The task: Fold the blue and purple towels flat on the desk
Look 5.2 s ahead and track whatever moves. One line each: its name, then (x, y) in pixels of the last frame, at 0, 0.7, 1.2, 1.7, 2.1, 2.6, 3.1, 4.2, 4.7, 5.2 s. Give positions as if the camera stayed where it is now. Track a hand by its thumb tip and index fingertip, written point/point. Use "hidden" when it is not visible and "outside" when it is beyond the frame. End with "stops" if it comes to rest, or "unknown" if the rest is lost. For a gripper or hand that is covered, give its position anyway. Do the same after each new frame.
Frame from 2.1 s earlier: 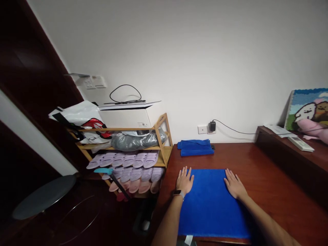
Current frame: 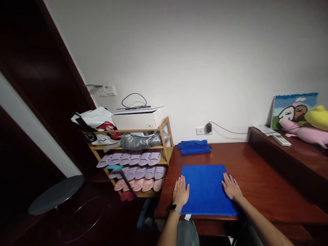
left hand: (187, 185)/(184, 176) (227, 199)/(222, 187) (185, 199)/(183, 188) (224, 193)/(220, 181) (185, 188)/(182, 180) (186, 189)/(183, 180) (187, 188)/(183, 180) (188, 190)/(184, 180) (186, 191)/(183, 180) (184, 192)/(182, 180)
right hand: (223, 182)/(224, 175) (227, 194)/(226, 184) (228, 195)/(229, 185) (228, 199)/(229, 189) (229, 199)/(229, 188) (229, 199)/(229, 188) (229, 199)/(229, 188) (231, 201)/(231, 190) (229, 205)/(230, 190) (228, 205)/(227, 190)

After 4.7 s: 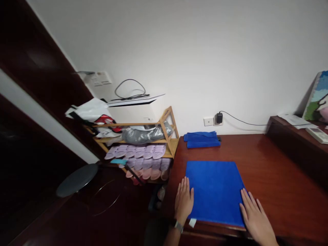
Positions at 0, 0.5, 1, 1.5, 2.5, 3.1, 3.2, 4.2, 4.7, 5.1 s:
left hand: (191, 189)/(188, 177) (189, 189)/(187, 177) (191, 187)/(188, 177) (191, 189)/(189, 178) (227, 171)/(226, 163) (198, 166)/(196, 158) (194, 166)/(192, 158) (197, 164)/(195, 156) (209, 179)/(207, 168) (191, 175)/(190, 167)
right hand: (240, 208)/(241, 191) (238, 208)/(238, 191) (240, 204)/(241, 190) (240, 204)/(240, 190) (230, 169)/(230, 162) (229, 169)/(230, 161) (229, 168)/(230, 161) (229, 179)/(230, 170) stops

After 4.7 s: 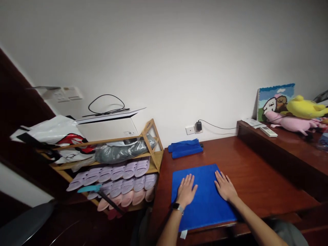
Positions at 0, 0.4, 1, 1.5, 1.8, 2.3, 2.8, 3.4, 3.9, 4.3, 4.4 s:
blue towel: (200, 194) (200, 194) (200, 194) (200, 194) (200, 194) (199, 194) (224, 173) (232, 150) stops
blue towel: (186, 150) (186, 150) (186, 150) (186, 150) (186, 150) (186, 150) (186, 150) (186, 150) (186, 150) (185, 154) (186, 160)
left hand: (197, 186)/(194, 176) (179, 186)/(178, 178) (209, 180)/(207, 172) (188, 175)/(184, 168) (177, 176)/(174, 170) (166, 178)/(169, 174) (167, 179)/(170, 175) stops
right hand: (215, 181)/(215, 173) (215, 182)/(216, 174) (212, 174)/(212, 166) unknown

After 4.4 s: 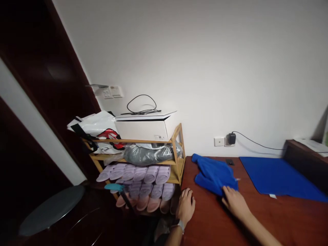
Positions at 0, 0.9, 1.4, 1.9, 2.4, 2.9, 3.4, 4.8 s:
blue towel: (215, 176) (233, 226) outside outside (279, 211) (269, 236) (274, 244) (274, 244)
left hand: (191, 198)/(194, 192) outside/(262, 242) (195, 190)/(192, 183) (175, 175)/(176, 168) (178, 200)/(179, 199) outside/(191, 243) (191, 198)/(193, 197) (204, 203)/(200, 190)
right hand: (225, 197)/(221, 189) (267, 236)/(265, 237) unknown

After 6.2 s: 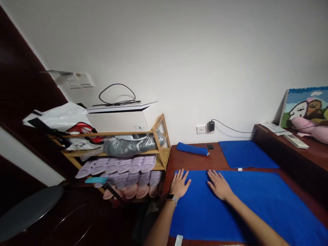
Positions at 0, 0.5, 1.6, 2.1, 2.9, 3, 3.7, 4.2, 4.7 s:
left hand: (190, 180)/(188, 171) (186, 181)/(184, 171) (186, 180)/(184, 171) (186, 180)/(185, 171) (186, 207)/(186, 193) (187, 207)/(186, 193) (186, 211)/(185, 196) (184, 179)/(183, 171) (184, 179)/(183, 170)
right hand: (210, 181)/(208, 171) (253, 179)/(255, 172) (237, 179)/(237, 171) (266, 177)/(269, 173) (226, 202)/(225, 188) (249, 202)/(248, 189) (238, 192)/(238, 181) (227, 185)/(227, 176) (267, 178)/(269, 170)

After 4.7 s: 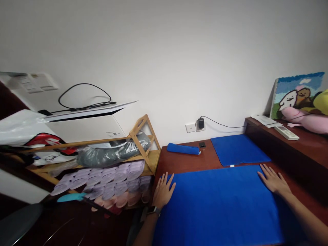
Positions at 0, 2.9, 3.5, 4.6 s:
blue towel: (225, 204) (186, 218) (167, 237) (203, 214)
left hand: (174, 184)/(173, 174) outside (126, 233)/(130, 225) (178, 175)/(180, 170)
right hand: (260, 174)/(261, 165) (164, 184)/(161, 183) (183, 163)/(186, 160) (217, 170)/(215, 166)

